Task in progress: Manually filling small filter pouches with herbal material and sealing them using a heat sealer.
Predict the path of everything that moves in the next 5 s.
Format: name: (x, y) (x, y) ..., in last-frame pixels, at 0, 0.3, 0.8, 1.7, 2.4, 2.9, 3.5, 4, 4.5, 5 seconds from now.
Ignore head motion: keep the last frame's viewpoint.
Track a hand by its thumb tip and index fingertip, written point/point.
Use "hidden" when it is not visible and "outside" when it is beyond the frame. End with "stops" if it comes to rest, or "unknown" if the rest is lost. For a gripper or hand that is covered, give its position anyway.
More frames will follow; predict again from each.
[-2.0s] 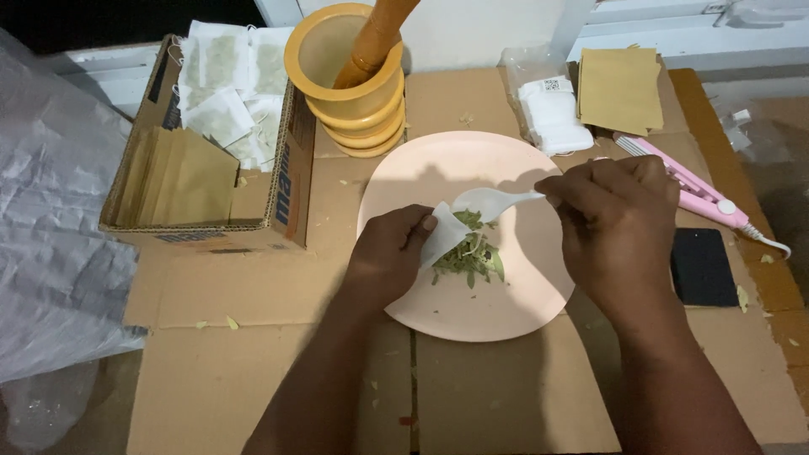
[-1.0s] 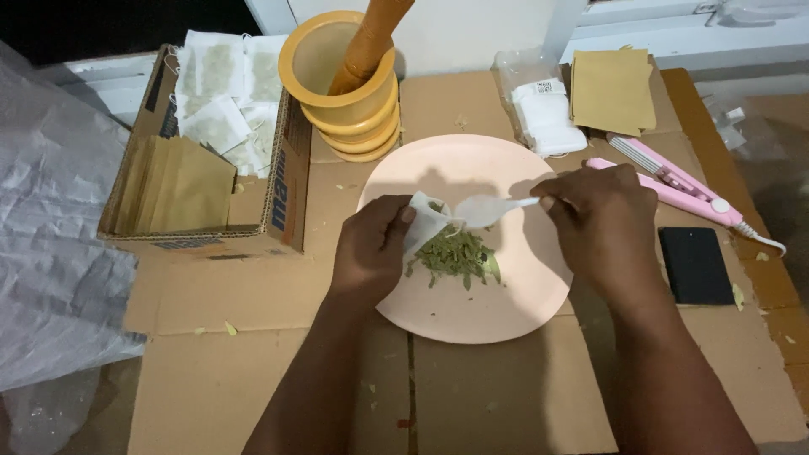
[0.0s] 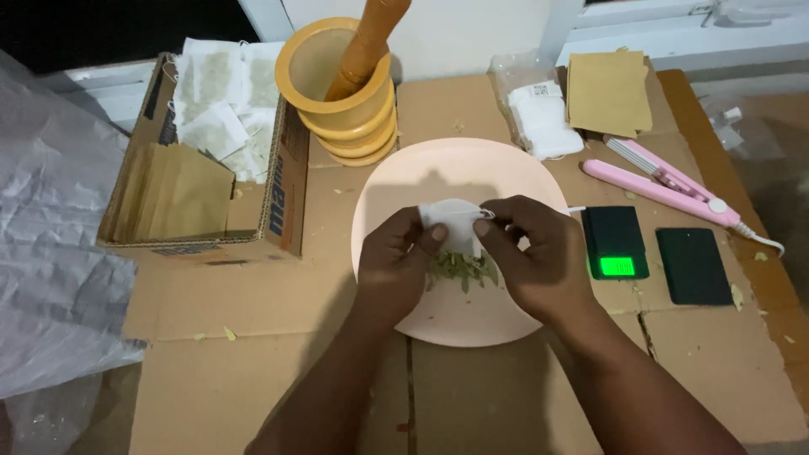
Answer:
white filter pouch with drawstring: (451, 226) (454, 229) (455, 233) (464, 236) (465, 228) (456, 221) (467, 229) (464, 233) (462, 229) (644, 185)
left hand: (434, 231)/(436, 214) (447, 231)/(449, 220) (443, 234)/(447, 233) (450, 233)/(453, 233) (452, 234)/(455, 229) (456, 238)/(451, 224) (460, 254)/(464, 227) (447, 235)/(450, 229) (454, 231)/(456, 225) (430, 222)/(432, 210)
right hand: (482, 219)/(477, 218) (481, 219)/(472, 213) (480, 229)/(480, 202) (481, 232)/(486, 186) (484, 230)/(490, 184) (482, 233)/(489, 182) (491, 223)/(497, 178) (482, 230)/(485, 188) (485, 227)/(491, 184) (666, 182)/(695, 123)

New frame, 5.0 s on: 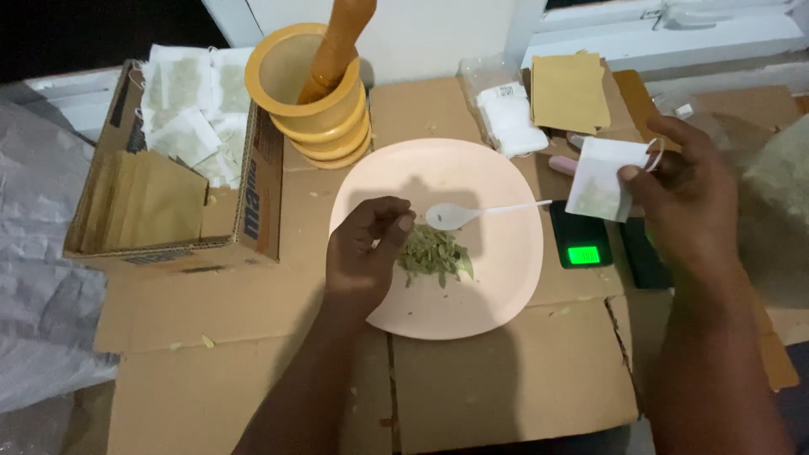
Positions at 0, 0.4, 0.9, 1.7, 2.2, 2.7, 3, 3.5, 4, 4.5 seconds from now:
white filter pouch with drawstring: (605, 178) (597, 204) (584, 213) stops
right hand: (625, 174)/(648, 119) (613, 195)/(618, 152) (609, 198)/(610, 165) (643, 173)/(648, 155) (646, 174)/(648, 158) (644, 174)/(647, 157) (636, 177)/(639, 161) (606, 187)/(604, 173) (598, 185)/(599, 169) (599, 178)/(600, 164)

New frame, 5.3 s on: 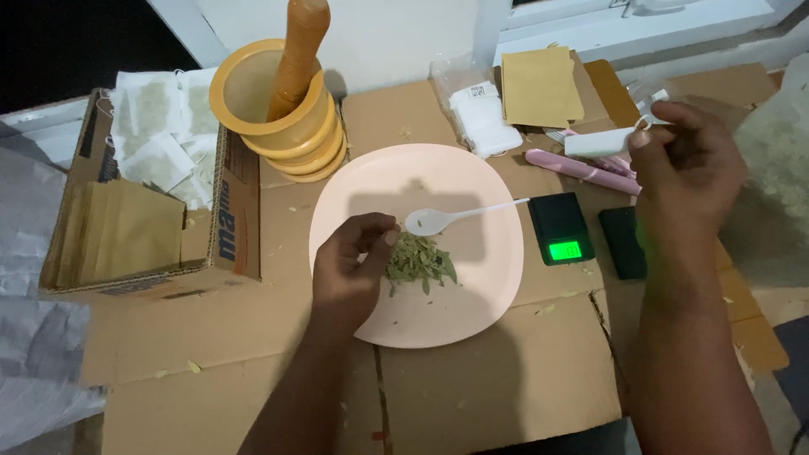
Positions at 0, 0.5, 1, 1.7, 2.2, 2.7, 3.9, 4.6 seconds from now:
white filter pouch with drawstring: (599, 143) (424, 208) (342, 207) (377, 224) (380, 227) (386, 229) (397, 217) (399, 218)
white plastic spoon: (447, 219) (447, 219) (447, 219) (437, 188) (440, 194) (435, 211) (439, 211) (442, 214)
left hand: (392, 234)/(394, 225) (416, 253)/(396, 210) (326, 215)/(325, 204) (346, 222)/(354, 223) (349, 240)/(362, 221) (360, 232)/(369, 197) (366, 240)/(369, 211) (370, 238)/(368, 201)
right hand: (638, 133)/(654, 111) (459, 185)/(459, 164) (461, 209)/(454, 193) (466, 187)/(457, 179) (478, 191)/(463, 187) (455, 211)/(445, 202) stops

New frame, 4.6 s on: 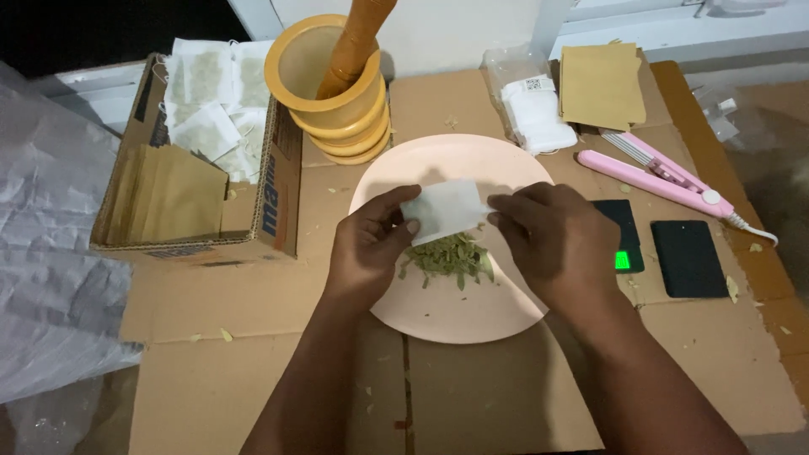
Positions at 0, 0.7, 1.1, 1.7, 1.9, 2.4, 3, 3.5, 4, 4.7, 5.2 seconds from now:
white filter pouch with drawstring: (444, 210) (442, 215) (439, 210) (433, 204) (426, 205) (431, 219) (408, 214) (361, 203) (398, 220) (449, 216) (453, 215)
white plastic spoon: (485, 210) (483, 211) (481, 211) (483, 201) (478, 204) (468, 219) (472, 203) (469, 221) (477, 223) stops
left hand: (413, 227)/(413, 189) (414, 223)/(417, 190) (408, 220)/(411, 186) (399, 220)/(403, 191) (395, 217)/(398, 191) (444, 244)/(419, 178) (415, 236)/(395, 172) (394, 207)/(369, 171) (448, 229)/(370, 163) (426, 221)/(441, 213) (419, 216)/(431, 200)
right hand: (503, 213)/(496, 202) (492, 220)/(481, 207) (499, 219)/(489, 202) (514, 207)/(502, 190) (506, 213)/(500, 193) (492, 218)/(478, 204) (500, 207)/(495, 192) (494, 222)/(485, 208) (446, 255)/(445, 211) (472, 210)/(467, 203) (479, 205)/(475, 192)

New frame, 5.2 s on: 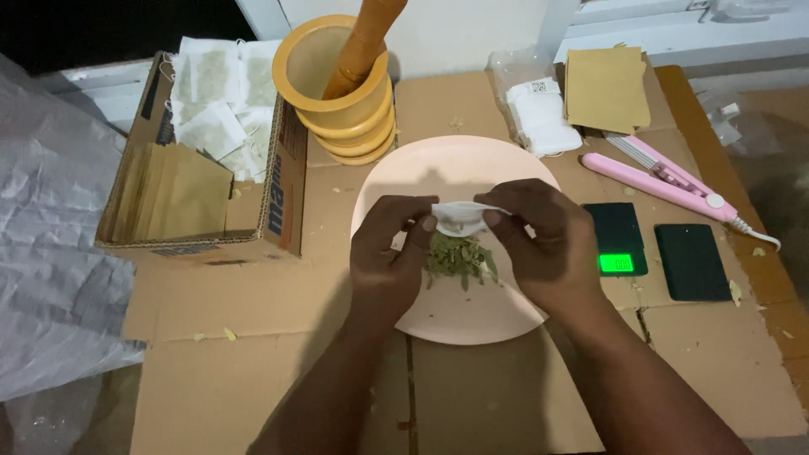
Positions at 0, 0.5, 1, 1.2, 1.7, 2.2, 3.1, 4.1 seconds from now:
white filter pouch with drawstring: (459, 216) (455, 223) (464, 217) (454, 221) (455, 225) (599, 170) (625, 217) (620, 222)
left hand: (425, 217)/(437, 201) (430, 218)/(436, 212) (436, 218)/(442, 216) (434, 218)/(439, 209) (427, 223)/(434, 215) (392, 204)/(393, 187) (401, 207)/(401, 191) (400, 208)/(404, 193)
right hand: (485, 207)/(482, 194) (483, 209)/(473, 199) (482, 204)/(479, 198) (475, 215)/(468, 209) (480, 212)/(470, 205) (632, 161)/(639, 165) (651, 201)/(675, 227) (715, 181)/(703, 173)

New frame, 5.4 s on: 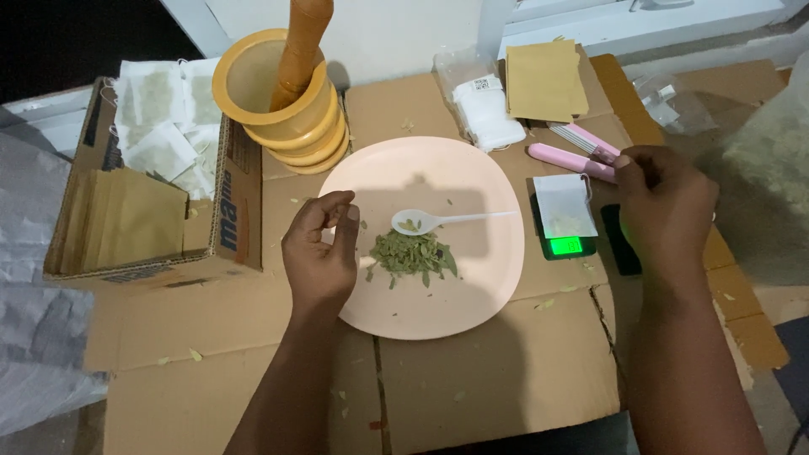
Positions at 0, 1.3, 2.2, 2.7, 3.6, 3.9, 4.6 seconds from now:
white filter pouch with drawstring: (564, 206) (472, 231) (395, 206) stops
left hand: (350, 210)/(352, 196) (450, 248)/(430, 210) (381, 220)/(377, 226) (383, 222)/(374, 231) stops
right hand: (629, 164)/(622, 157) (511, 211)/(516, 188) (601, 217)/(572, 209) (595, 213)/(570, 212) (602, 190)/(597, 160) (601, 192)/(597, 163) (604, 212)/(588, 168)

